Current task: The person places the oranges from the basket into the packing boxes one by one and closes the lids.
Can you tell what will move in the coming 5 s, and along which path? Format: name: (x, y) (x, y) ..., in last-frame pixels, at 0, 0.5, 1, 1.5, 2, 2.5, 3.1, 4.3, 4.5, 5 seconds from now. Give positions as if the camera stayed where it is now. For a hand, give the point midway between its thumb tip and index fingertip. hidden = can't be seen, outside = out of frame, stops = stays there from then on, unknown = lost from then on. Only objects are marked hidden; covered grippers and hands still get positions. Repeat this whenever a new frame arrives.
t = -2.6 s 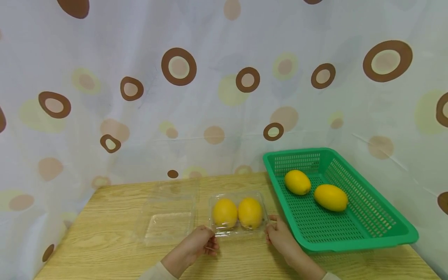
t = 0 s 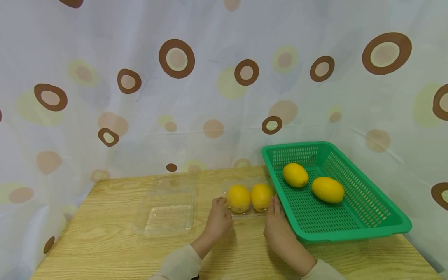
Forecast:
clear plastic clamshell box: (168, 205) (168, 205) (168, 205) (168, 205) (171, 205) (173, 204) (183, 203) (194, 200) stops
left hand: (232, 204) (233, 203) (223, 205) (174, 192) unknown
right hand: (274, 208) (270, 209) (257, 206) (251, 208) (248, 209) (247, 209) (247, 209) (251, 192) (257, 176) (276, 145)

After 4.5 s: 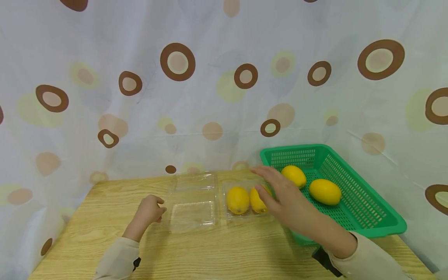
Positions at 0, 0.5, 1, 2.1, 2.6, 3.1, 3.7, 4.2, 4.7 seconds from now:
orange: (294, 177) (294, 177) (294, 177) (294, 179) (295, 181) (295, 181) (296, 179) (298, 169) (294, 159)
right hand: (256, 177) (275, 147) (288, 152) (289, 173) (293, 176) (294, 174) (293, 176) (296, 167) (294, 157)

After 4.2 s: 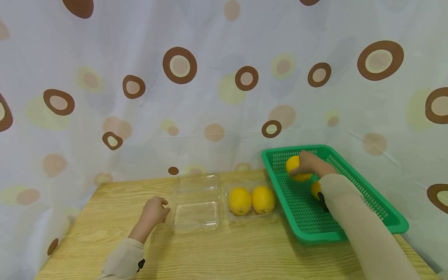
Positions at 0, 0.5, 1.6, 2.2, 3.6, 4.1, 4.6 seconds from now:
orange: (299, 169) (295, 160) (259, 144) (229, 153) (195, 202) (193, 208) (187, 209)
right hand: (297, 168) (295, 158) (261, 142) (231, 151) (198, 198) (195, 202) (191, 202)

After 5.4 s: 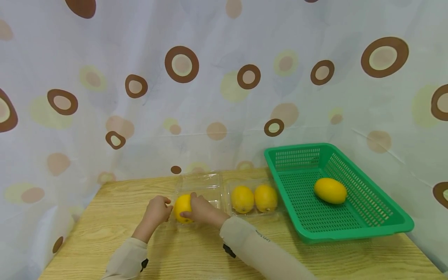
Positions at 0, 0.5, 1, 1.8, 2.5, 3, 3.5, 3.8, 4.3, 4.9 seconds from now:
right hand: (193, 202) (196, 200) (202, 194) (250, 167) unknown

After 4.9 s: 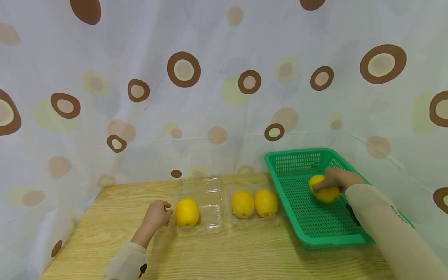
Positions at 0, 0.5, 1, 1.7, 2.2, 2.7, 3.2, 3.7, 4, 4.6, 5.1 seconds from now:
orange: (325, 189) (318, 183) (308, 174) (289, 163) (266, 156) (243, 165) (220, 179) (209, 193) (206, 199) (206, 208) (206, 210)
right hand: (322, 186) (317, 181) (309, 174) (291, 161) (269, 154) (245, 161) (225, 175) (213, 188) (209, 194) (209, 203) (209, 206)

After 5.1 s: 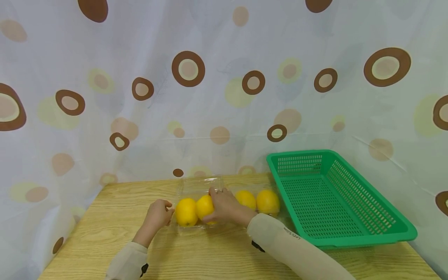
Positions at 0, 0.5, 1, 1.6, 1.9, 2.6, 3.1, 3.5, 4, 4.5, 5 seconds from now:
left hand: (180, 205) (180, 205) (180, 204) (181, 204) (181, 205) (179, 202) (181, 194) (185, 192) stops
right hand: (211, 205) (213, 205) (215, 204) (213, 201) (213, 199) (216, 192) (222, 187) (222, 188) (223, 191) stops

